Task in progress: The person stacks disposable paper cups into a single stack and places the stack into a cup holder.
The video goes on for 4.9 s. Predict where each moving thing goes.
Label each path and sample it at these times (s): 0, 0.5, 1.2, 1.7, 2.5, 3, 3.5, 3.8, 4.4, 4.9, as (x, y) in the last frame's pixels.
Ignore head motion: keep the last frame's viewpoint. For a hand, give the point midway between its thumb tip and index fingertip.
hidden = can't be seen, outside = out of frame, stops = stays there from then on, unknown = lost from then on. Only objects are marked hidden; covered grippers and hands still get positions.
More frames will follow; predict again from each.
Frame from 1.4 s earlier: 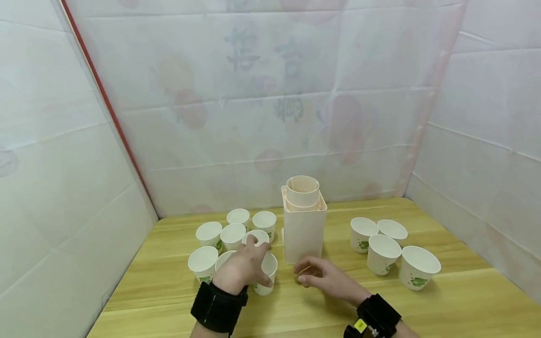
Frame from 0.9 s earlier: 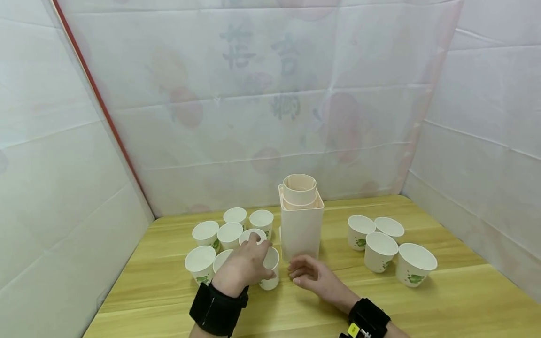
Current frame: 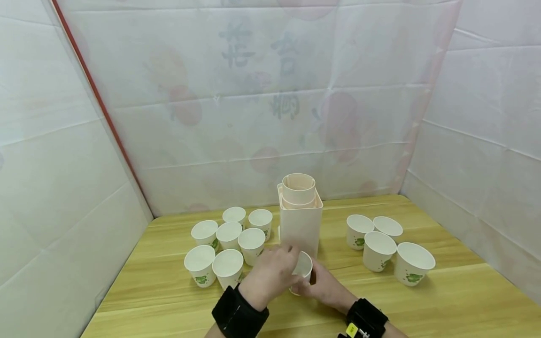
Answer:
white paper cup with green print: (302, 271) (302, 275) (298, 276) (298, 275) (298, 276) (298, 276) (300, 282) stops
white paper cup with green print: (252, 245) (252, 245) hidden hidden (266, 258) (280, 239) (302, 255) (305, 255) (310, 260) (312, 267)
left hand: (305, 271) (307, 272) (276, 234) (272, 241) (276, 246) (288, 232) (313, 252) (317, 250) (319, 264) (319, 268)

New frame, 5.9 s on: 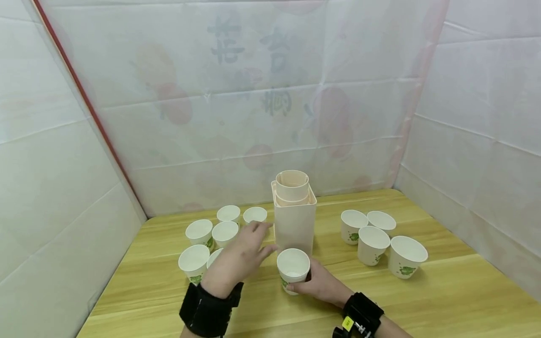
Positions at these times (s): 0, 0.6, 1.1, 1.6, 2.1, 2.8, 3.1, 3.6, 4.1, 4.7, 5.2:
white paper cup with green print: (213, 259) (213, 259) (229, 274) (233, 270) (247, 259) (289, 240) (295, 248) (300, 260) (306, 264) (307, 266) (300, 264)
left hand: (278, 239) (243, 247) (239, 263) (241, 267) (252, 242) (286, 223) (296, 230) (308, 248) (312, 266) (310, 268) (305, 258)

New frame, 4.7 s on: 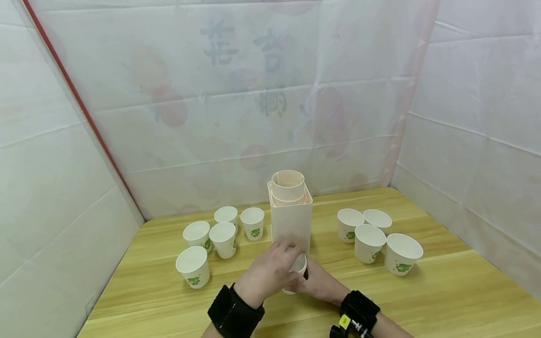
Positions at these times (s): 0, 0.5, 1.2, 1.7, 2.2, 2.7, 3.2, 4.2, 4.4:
white paper cup with green print: (194, 267) (194, 267) (194, 267) (194, 267) (194, 267) (198, 270) (201, 265) (230, 248) (242, 244)
left hand: (307, 267) (301, 257) (254, 228) (215, 232) (204, 242) (206, 244) (207, 249) (242, 235) (253, 231)

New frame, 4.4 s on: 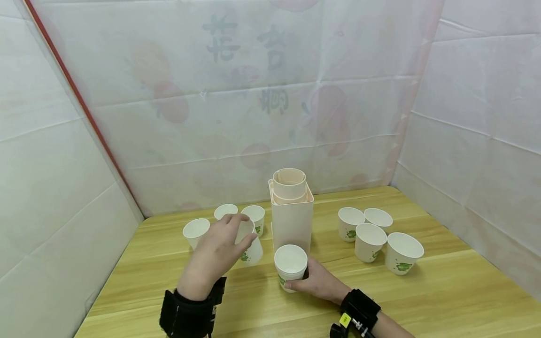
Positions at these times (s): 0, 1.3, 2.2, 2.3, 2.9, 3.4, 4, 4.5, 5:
white paper cup with green print: (249, 244) (295, 252) (298, 258) (298, 258) (293, 259) stops
left hand: (254, 230) (304, 251) (305, 262) (305, 262) (294, 238) (250, 216) (202, 204) (192, 213) (198, 220)

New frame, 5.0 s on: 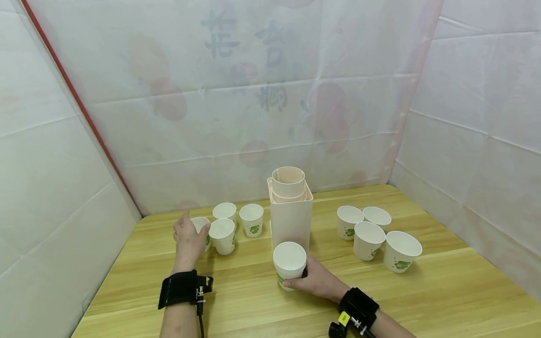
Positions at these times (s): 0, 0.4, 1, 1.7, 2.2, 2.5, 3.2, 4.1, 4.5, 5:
white paper cup with green print: (201, 233) (201, 233) (200, 233) (201, 233) (199, 232) (196, 223) (209, 211) (272, 223) (287, 231) (291, 243)
left hand: (196, 219) (198, 222) (197, 223) (199, 224) (196, 221) (191, 215) (205, 200) (266, 208) (285, 218) (294, 231)

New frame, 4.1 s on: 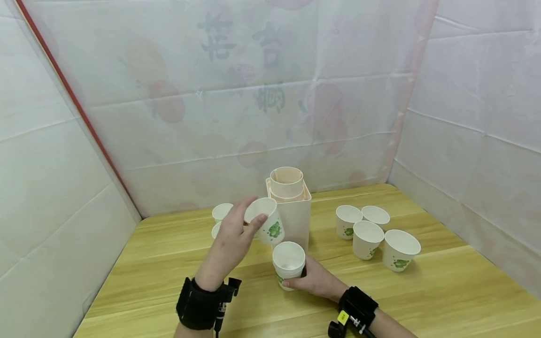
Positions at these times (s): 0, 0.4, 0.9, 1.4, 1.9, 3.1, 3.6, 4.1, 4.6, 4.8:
white paper cup with green print: (265, 221) (282, 229) (286, 241) (288, 247) (290, 254) stops
white paper cup with green print: (217, 231) (217, 231) (217, 231) (217, 231) (217, 231) (217, 231) (217, 231) (217, 231) (228, 236) (229, 236)
left hand: (265, 208) (283, 217) (292, 231) (295, 241) (298, 253) (272, 227) (232, 215) (230, 225) stops

